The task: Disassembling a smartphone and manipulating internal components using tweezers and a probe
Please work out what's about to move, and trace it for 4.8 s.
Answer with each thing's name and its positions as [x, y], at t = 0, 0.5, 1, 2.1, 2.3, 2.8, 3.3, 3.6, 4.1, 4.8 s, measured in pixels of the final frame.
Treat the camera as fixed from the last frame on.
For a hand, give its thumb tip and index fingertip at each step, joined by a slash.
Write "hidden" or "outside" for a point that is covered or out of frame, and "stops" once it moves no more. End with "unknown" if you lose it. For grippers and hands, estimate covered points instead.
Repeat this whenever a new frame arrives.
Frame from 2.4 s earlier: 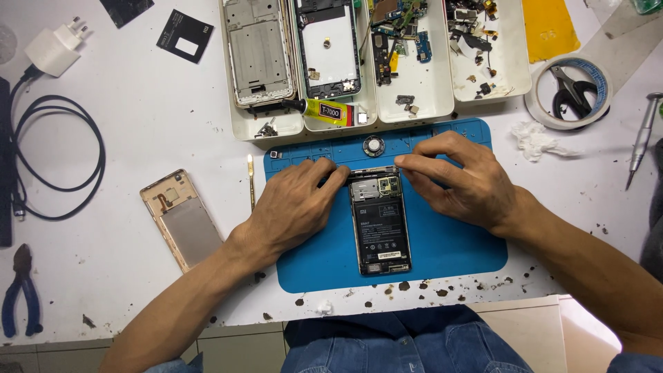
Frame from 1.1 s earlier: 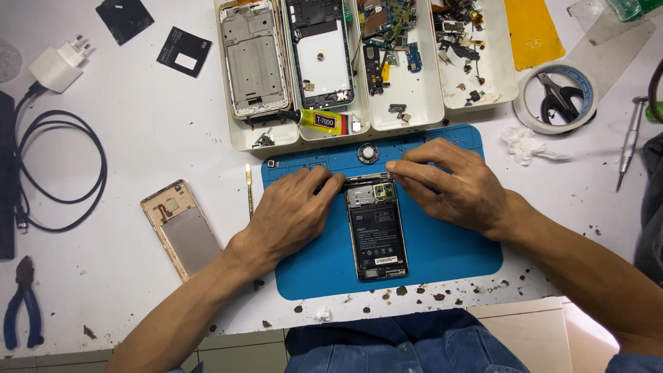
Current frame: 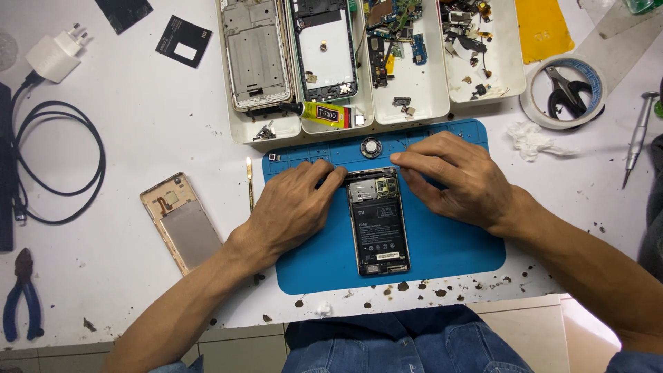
dark metal tweezers: [350, 174] [350, 173] [349, 173] [350, 174] [351, 174] [350, 174] [350, 175] [349, 175] [344, 172] [261, 144]
left hand: [331, 180]/[343, 173] [332, 180]/[342, 174] [331, 179]/[342, 174] [331, 181]/[342, 175] [331, 181]/[342, 175] [333, 180]/[341, 176] [332, 180]/[340, 177] [331, 180]/[340, 177] [327, 174]/[334, 176] [249, 152]/[258, 147]
right hand: [404, 166]/[390, 157] [410, 164]/[398, 153] [409, 166]/[399, 153] [405, 171]/[401, 158] [402, 172]/[399, 159] [400, 173]/[395, 164] [400, 173]/[394, 166] [400, 172]/[395, 166] [407, 168]/[406, 155] [405, 160]/[399, 145]

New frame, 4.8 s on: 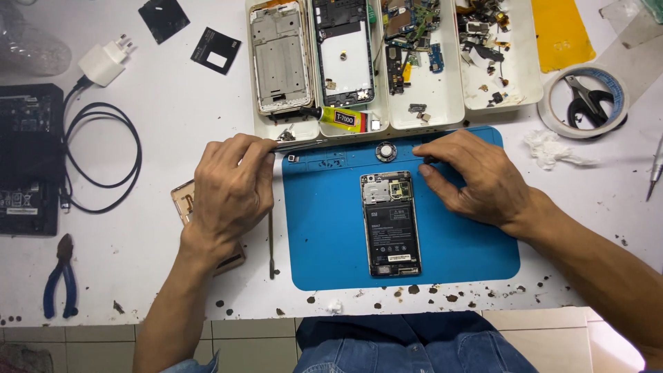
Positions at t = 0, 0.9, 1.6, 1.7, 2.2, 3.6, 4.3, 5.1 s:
dark metal tweezers: [282, 145] [274, 160] [274, 161] [274, 161] [274, 161] [315, 196] [329, 212] [327, 214]
left hand: [270, 152]/[279, 148] [254, 164]/[265, 154] [254, 163]/[265, 154] [256, 164]/[266, 153] [255, 165]/[263, 156] [284, 192]/[320, 190] [304, 204]/[328, 204] [315, 214]/[328, 214]

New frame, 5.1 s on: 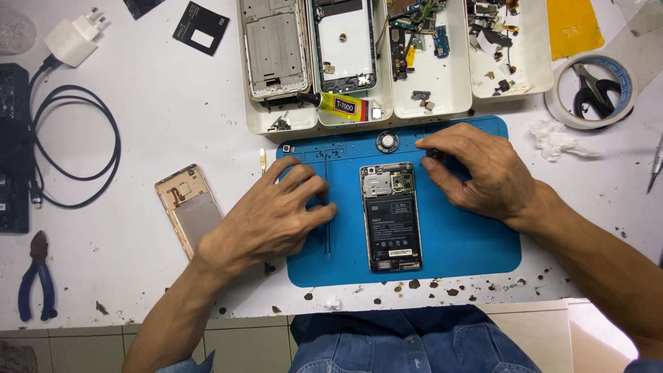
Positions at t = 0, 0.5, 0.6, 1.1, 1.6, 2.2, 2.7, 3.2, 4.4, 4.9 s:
small black phone component: [433, 153] [433, 153] [433, 153] [433, 153] [431, 154] [432, 155] [431, 156] [430, 157] [427, 159] [414, 168]
left hand: [313, 209]/[328, 208] [313, 212]/[327, 207] [313, 213]/[328, 207] [311, 215]/[322, 215] [350, 225]/[359, 212] [379, 239]/[386, 207] [376, 243]/[384, 208] [377, 248]/[382, 214] [375, 282]/[397, 229] [377, 276]/[395, 230]
right hand: [424, 162]/[422, 144] [424, 161]/[421, 143] [424, 161]/[421, 143] [421, 157]/[415, 141] [421, 158]/[414, 145] [423, 160]/[416, 150] [423, 161]/[414, 152] [422, 161]/[413, 155] stops

